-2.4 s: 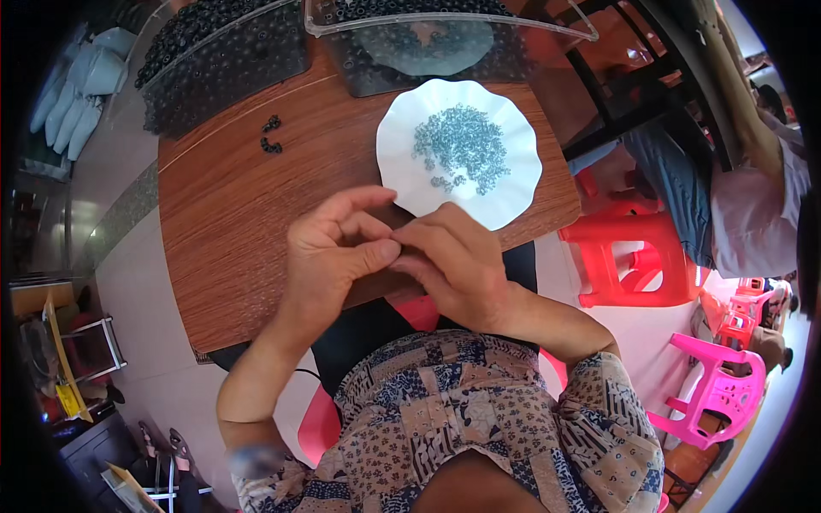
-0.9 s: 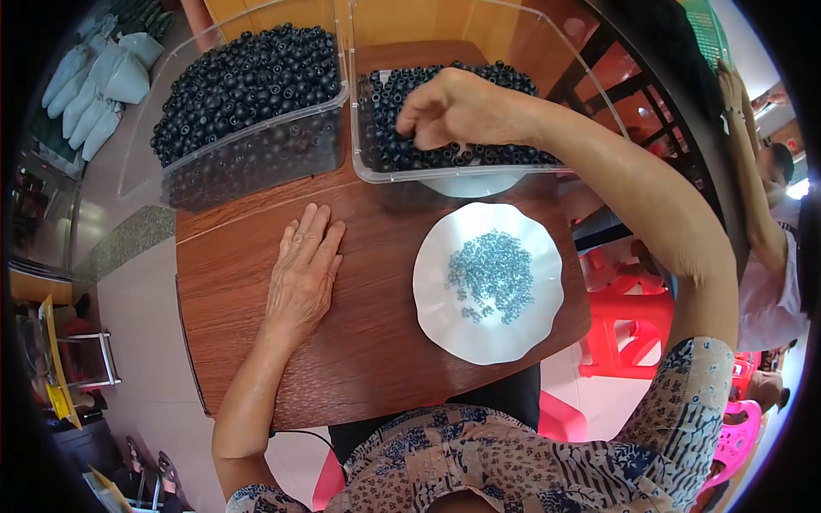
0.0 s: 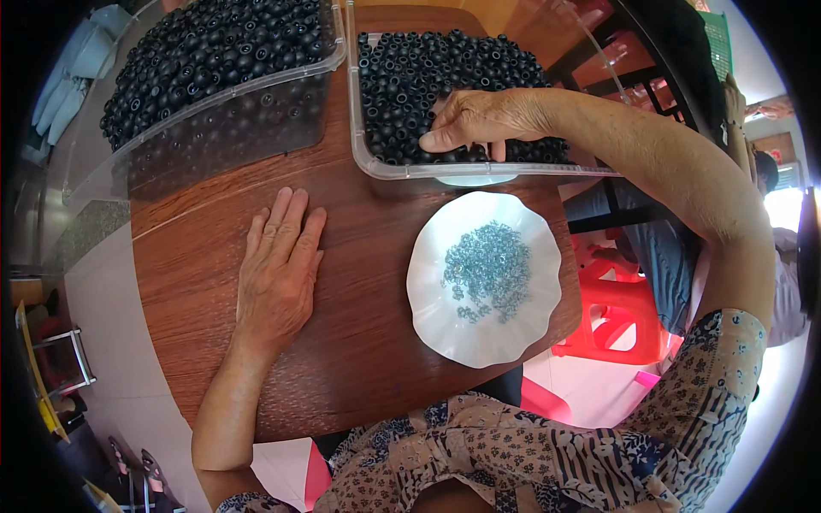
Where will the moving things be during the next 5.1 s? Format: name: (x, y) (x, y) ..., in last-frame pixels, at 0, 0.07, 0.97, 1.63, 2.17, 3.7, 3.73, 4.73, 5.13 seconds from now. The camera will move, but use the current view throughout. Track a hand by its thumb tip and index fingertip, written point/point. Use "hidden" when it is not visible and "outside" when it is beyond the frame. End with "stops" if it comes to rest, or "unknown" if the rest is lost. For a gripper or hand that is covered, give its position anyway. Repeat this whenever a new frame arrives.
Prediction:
handful of black beads: hidden hidden (463, 155) (473, 164) (501, 151) (490, 111) (491, 110) (567, 149) (457, 302)
small handful of black beads: hidden hidden hidden hidden hidden (484, 203) (484, 204) (472, 219) (364, 291)
left hand: (314, 252)/(318, 211) (315, 252)/(319, 211) (316, 252)/(317, 213) (323, 269)/(323, 230) (444, 198)/(508, 199) (463, 167)/(511, 157) (465, 168)/(510, 157) (462, 184)/(497, 190) (344, 257)/(376, 260)
right hand: (417, 143)/(443, 151) (414, 140)/(443, 148) (405, 186)/(414, 192) (406, 187)/(407, 193) (429, 168)/(427, 174) (468, 175)/(464, 164) (467, 172)/(464, 163) (512, 166)/(498, 160) (386, 275)/(388, 279)

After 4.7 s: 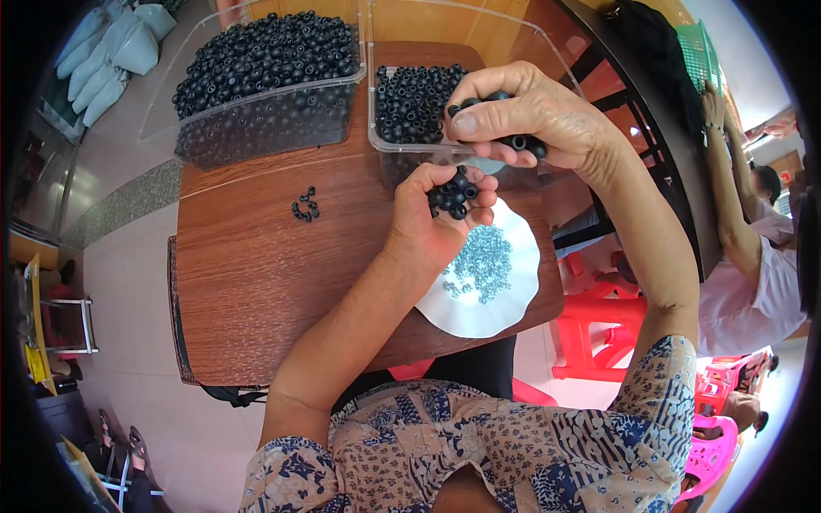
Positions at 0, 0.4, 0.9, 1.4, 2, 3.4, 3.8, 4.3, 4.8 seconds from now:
handful of black beads: (498, 121) (428, 228) (327, 179) (321, 178) (319, 193) hidden hidden hidden hidden
small handful of black beads: (453, 194) (367, 244) (295, 218) (301, 193) hidden hidden hidden hidden hidden
round black bead: hidden hidden hidden hidden hidden (311, 256) (319, 260) (330, 266) (397, 330)
left hand: (446, 167)/(472, 172) (355, 215)/(378, 220) (281, 200)/(293, 198) (297, 194)/(294, 186) (309, 206)/(304, 188) (291, 261)/(291, 248) (318, 249)/(313, 242) (322, 264)/(321, 251) (385, 326)/(390, 306)
right hand: (458, 130)/(455, 133) (379, 201)/(382, 211) (306, 179)/(317, 187) (311, 183)/(323, 173) (323, 185)/(324, 176) (345, 242)/(335, 234) (369, 252)/(358, 243) (388, 283)/(377, 267) (414, 336)/(403, 322)

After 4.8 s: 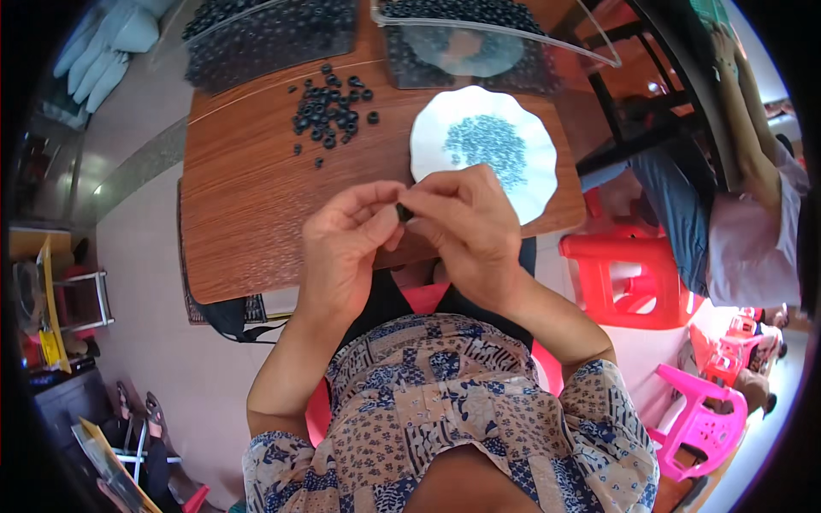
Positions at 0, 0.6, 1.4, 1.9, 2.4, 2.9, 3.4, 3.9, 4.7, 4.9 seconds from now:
round black bead: (404, 210) (408, 245) (408, 245) (406, 243) (406, 243) (407, 244) (407, 242) (407, 242) (400, 230) (395, 226)
tiny clear blue ring: hidden hidden hidden hidden hidden hidden hidden (478, 170) (401, 229) (396, 225)
left hand: (392, 206)/(398, 189) (405, 242)/(413, 243) (402, 240)/(414, 239) (400, 239)/(412, 237) (400, 240)/(412, 238) (400, 239)/(411, 239) (400, 237)/(412, 236) (399, 237)/(411, 236) (388, 227)/(400, 216) (383, 223)/(395, 212)
right hand: (424, 221)/(410, 195) (502, 194)/(499, 177) (485, 183)/(473, 174) (498, 182)/(487, 170) (502, 181)/(494, 168) (476, 182)/(475, 171) (484, 175)/(480, 167) (483, 170)/(479, 167) (409, 235)/(403, 223) (406, 225)/(406, 218)

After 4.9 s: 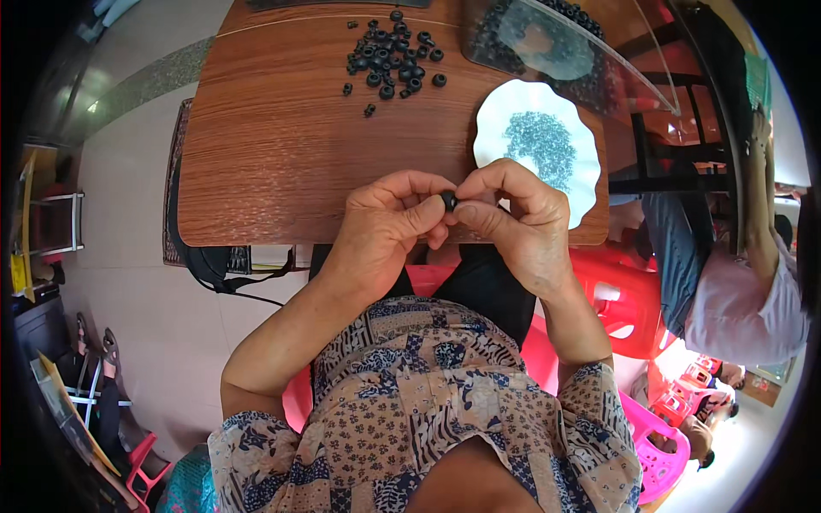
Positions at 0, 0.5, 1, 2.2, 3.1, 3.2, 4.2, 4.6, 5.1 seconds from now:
round black bead: (446, 201) (365, 155) (352, 153) (431, 172) (470, 192) (470, 192) (468, 222) (462, 209) hidden
small black plug: (369, 110) (369, 110) hidden (458, 173) (482, 194) (482, 195) hidden hidden hidden
tiny clear blue ring: (454, 201) (366, 153) (354, 153) (433, 173) hidden hidden hidden hidden hidden
left hand: (436, 195)/(449, 186) (354, 153)/(372, 151) (336, 151)/(359, 147) (419, 167)/(434, 163) (462, 190)/(474, 180) (463, 192)/(473, 181) (463, 220)/(468, 211) (457, 209)/(463, 199) outside
right hand: (464, 204)/(467, 197) (419, 123)/(407, 112) (387, 129)/(384, 121) (453, 193)/(465, 167) (485, 205)/(491, 184) (485, 206)/(491, 184) (474, 232)/(462, 211) (463, 219)/(455, 204) (478, 112)/(474, 87)

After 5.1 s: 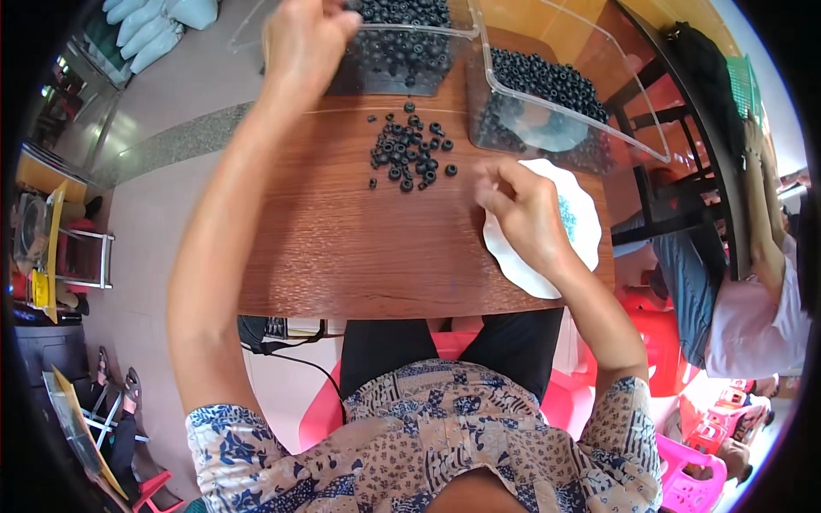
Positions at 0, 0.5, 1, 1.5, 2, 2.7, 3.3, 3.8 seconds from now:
round black bead: (450, 171) (451, 178) (440, 229) (435, 241) (404, 236) (371, 234) (401, 216) (401, 222)
left hand: (361, 24)/(351, 0) (400, 173)/(396, 149) (439, 231)/(440, 222) (428, 237)/(438, 229) (399, 237)/(407, 230) (361, 233)/(375, 226) (392, 215)/(407, 212) (391, 222)/(404, 217)
right hand: (486, 197)/(482, 174) (462, 183)/(461, 171) (457, 237)/(451, 218) (450, 249)/(443, 229) (424, 197)/(418, 185) (377, 202)/(379, 192) (550, 235)/(548, 226) (522, 243)/(531, 241)

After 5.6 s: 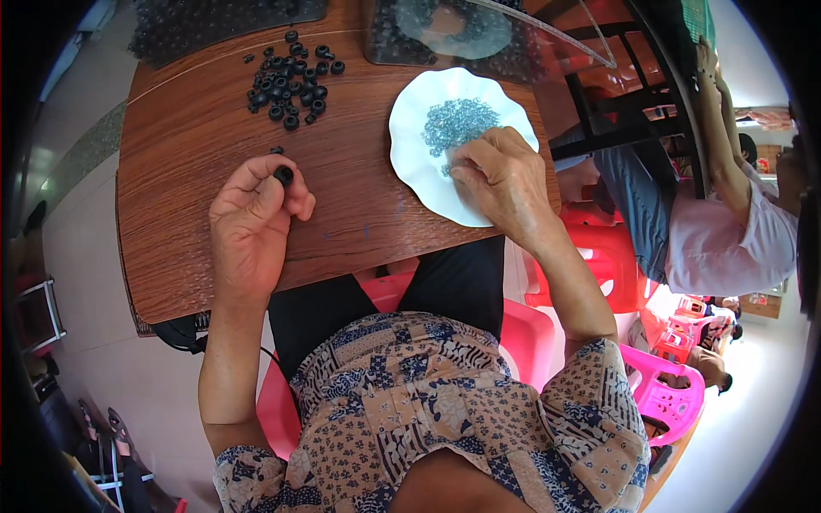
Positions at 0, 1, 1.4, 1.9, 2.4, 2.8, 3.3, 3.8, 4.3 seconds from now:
round black bead: (282, 176) (330, 188) (334, 194) (248, 182) (239, 184) (304, 179) (356, 179) (364, 191) (370, 197)
small black plug: (276, 150) (276, 150) (276, 150) (276, 150) (303, 158) (333, 167) (364, 178) (374, 191) (383, 200)
tiny clear blue ring: (448, 169) (346, 192) (338, 193) (248, 180) (240, 182) (307, 177) hidden hidden hidden
left hand: (272, 179)/(288, 164) (317, 193)/(331, 171) (326, 203)/(334, 177) (238, 191)/(254, 173) (225, 189)/(240, 173) (289, 183)/(303, 165) (344, 185)/(355, 162) (360, 196)/(364, 175) (368, 201)/(364, 175)
right hand: (468, 169)/(466, 158) (369, 197)/(363, 184) (346, 203)/(349, 186) (313, 146)/(296, 132) (304, 161)/(282, 156) (339, 168)/(336, 152) (372, 185)/(377, 166) (377, 198)/(386, 179) (386, 210)/(366, 157)

